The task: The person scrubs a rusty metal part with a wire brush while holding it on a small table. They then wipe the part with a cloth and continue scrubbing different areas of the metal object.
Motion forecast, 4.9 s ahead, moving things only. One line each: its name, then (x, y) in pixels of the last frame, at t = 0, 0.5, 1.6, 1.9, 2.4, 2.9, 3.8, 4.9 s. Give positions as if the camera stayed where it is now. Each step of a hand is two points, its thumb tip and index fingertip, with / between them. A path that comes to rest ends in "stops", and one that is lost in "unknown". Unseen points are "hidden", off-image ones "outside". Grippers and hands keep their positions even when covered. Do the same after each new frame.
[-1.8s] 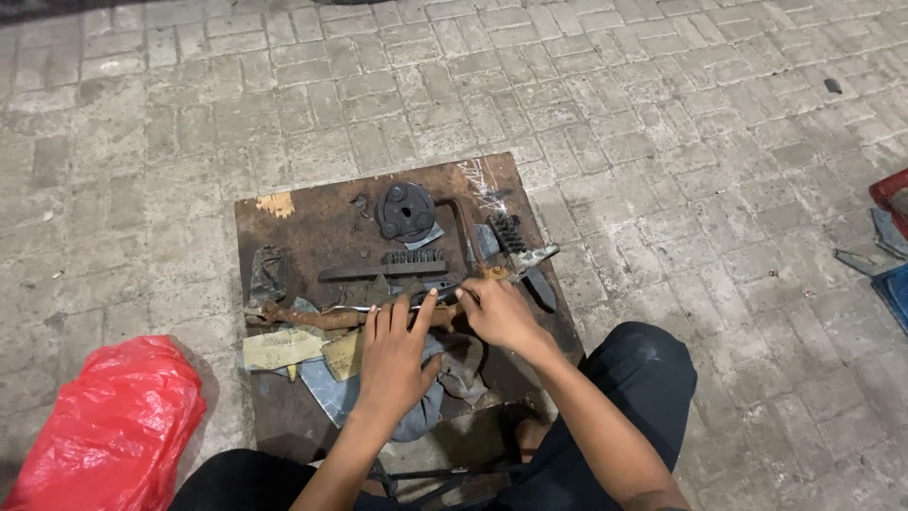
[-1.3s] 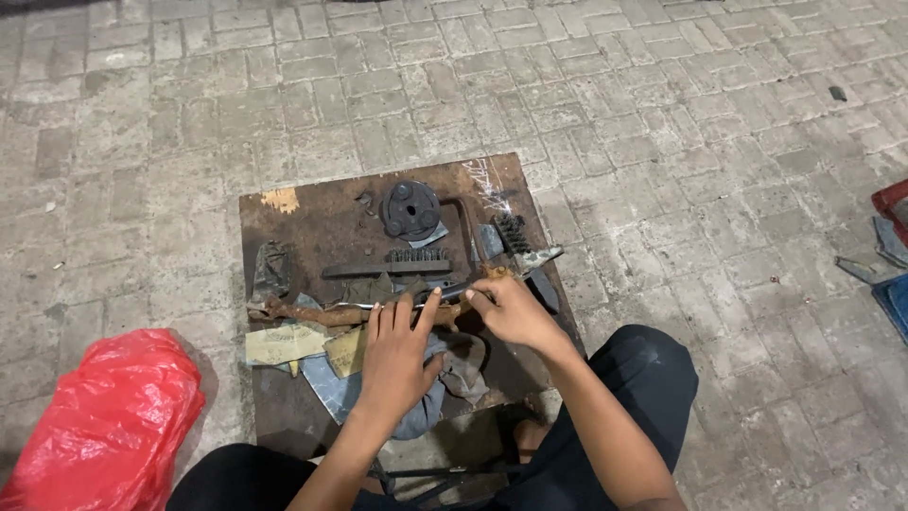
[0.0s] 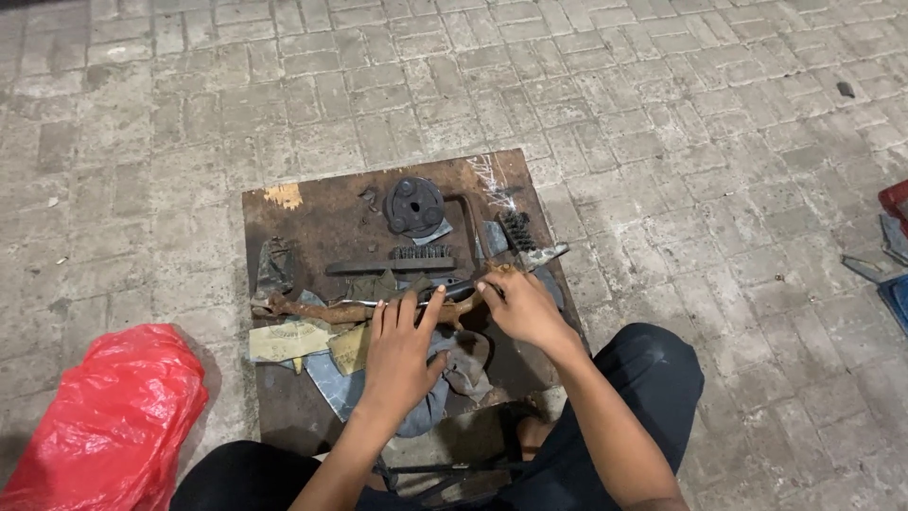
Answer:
small folded sandpaper strip: hidden hidden (494, 329) (517, 317) (533, 302) (500, 284) (481, 296) (473, 304)
right hand: (485, 286)/(483, 285) (482, 283)/(477, 287) (488, 341)/(496, 336) (511, 334)/(515, 319) (530, 312)/(528, 304) (505, 294)/(498, 285) (488, 304)/(477, 296) (484, 309)/(464, 304)

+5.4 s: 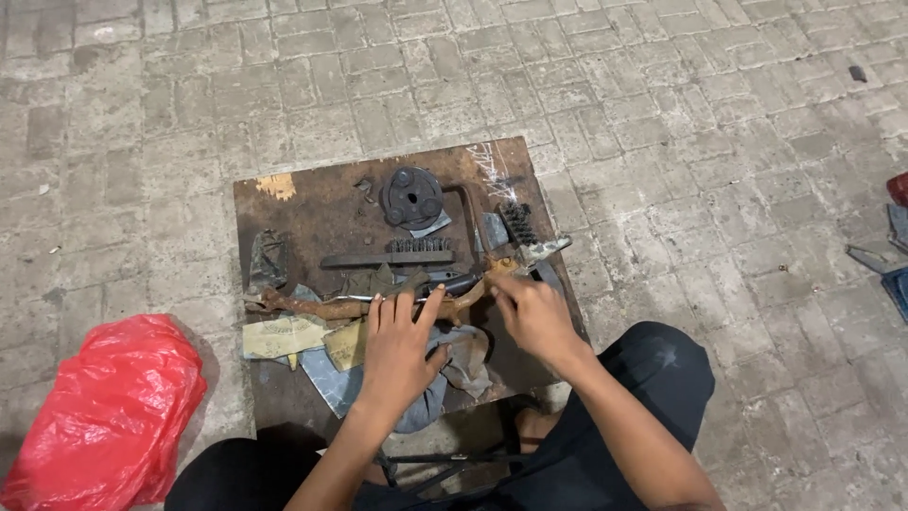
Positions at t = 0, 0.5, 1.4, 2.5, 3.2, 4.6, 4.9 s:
small folded sandpaper strip: (490, 284) (486, 286) (487, 281) (475, 301) (476, 303) (472, 306) (467, 308)
right hand: (499, 296)/(486, 284) (493, 292)/(483, 287) (491, 289)/(483, 284) (482, 321)/(471, 291) (483, 321)/(475, 290) (474, 317)/(469, 295) (471, 321)/(463, 296)

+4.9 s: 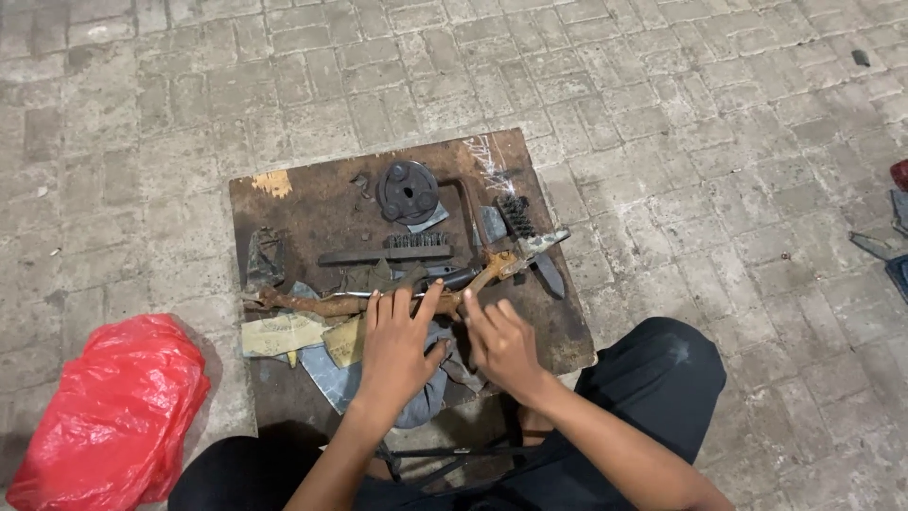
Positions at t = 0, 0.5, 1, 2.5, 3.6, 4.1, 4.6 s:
small folded sandpaper strip: (465, 302) (463, 297) (460, 304) (468, 308) (477, 294) (496, 298) (489, 291)
right hand: (470, 316)/(462, 290) (475, 309)/(459, 282) (471, 316)/(456, 293) (475, 317)/(462, 304) (482, 309)/(470, 282) (480, 297)/(476, 298) (482, 292)/(480, 294)

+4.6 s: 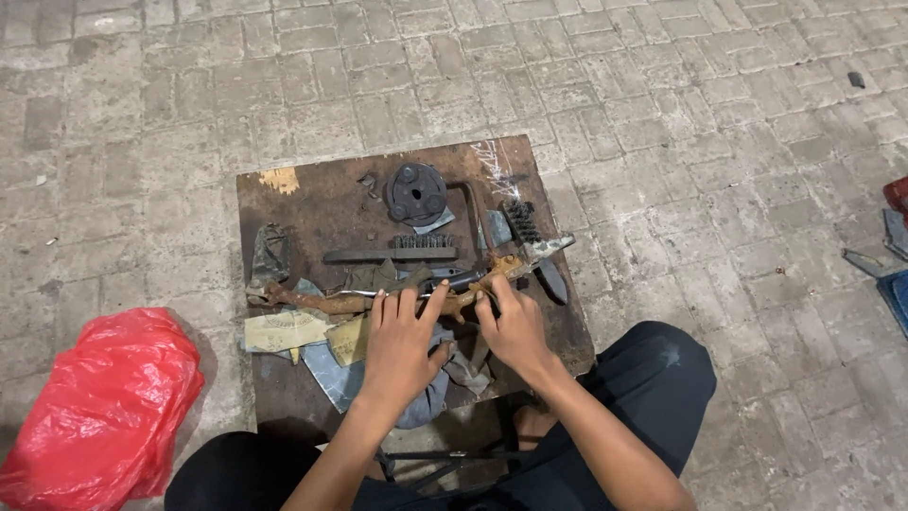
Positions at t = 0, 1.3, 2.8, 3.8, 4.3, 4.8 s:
right hand: (484, 295)/(482, 297) (476, 302)/(467, 294) (490, 302)/(478, 289) (500, 293)/(493, 267) (496, 294)/(488, 270) (500, 299)/(489, 274)

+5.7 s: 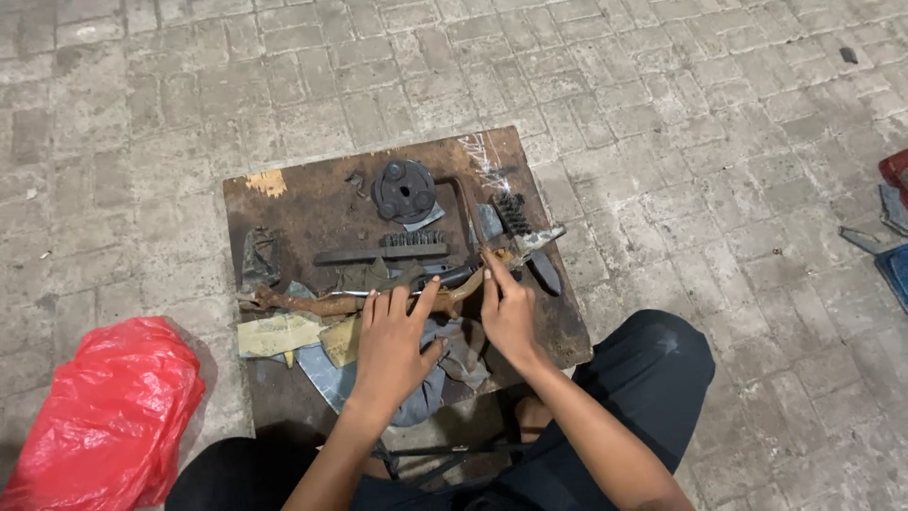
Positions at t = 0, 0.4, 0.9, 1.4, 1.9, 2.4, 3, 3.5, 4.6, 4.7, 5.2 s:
small folded sandpaper strip: (487, 263) (485, 265) (487, 280) (490, 270) (486, 263) (488, 280) (501, 291) (486, 266) (465, 297) (462, 294) (497, 304)
right hand: (490, 278)/(481, 250) (491, 277)/(482, 250) (492, 299)/(484, 271) (498, 289)/(490, 259) (495, 280)/(485, 254) (496, 297)/(486, 273) (507, 300)/(493, 279) (493, 275)/(481, 256) (474, 306)/(458, 288) (471, 305)/(457, 285) (499, 318)/(489, 304)

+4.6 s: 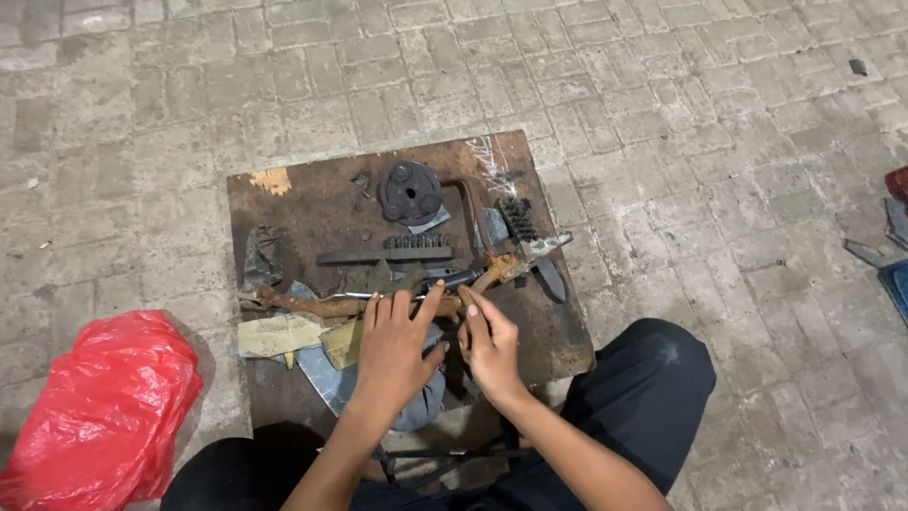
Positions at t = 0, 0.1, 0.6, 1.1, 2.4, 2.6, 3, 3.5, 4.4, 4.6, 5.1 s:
small folded sandpaper strip: (467, 298) (464, 295) (499, 307) (522, 313) (518, 233) (527, 248) (550, 253) (553, 243) (546, 277) (543, 271) (537, 267)
gray cloth rag: (436, 379) (436, 379) (436, 379) (456, 347) (449, 341) (449, 339) (451, 340) (454, 334) stops
left hand: (441, 347)/(438, 284) (441, 347)/(438, 284) (442, 347)/(439, 284) (440, 345)/(439, 282) (439, 335)/(442, 283) (431, 329)/(442, 285) (434, 333)/(440, 286) (441, 342)/(440, 284) stops
right hand: (476, 308)/(461, 289) (474, 306)/(459, 286) (502, 320)/(491, 306) (514, 320)/(512, 317) (508, 259)/(508, 252) (516, 279)/(516, 271) (524, 270)/(533, 266) (523, 270)/(527, 254) (515, 294)/(529, 281) (529, 288)/(527, 282) (527, 284)/(524, 277)

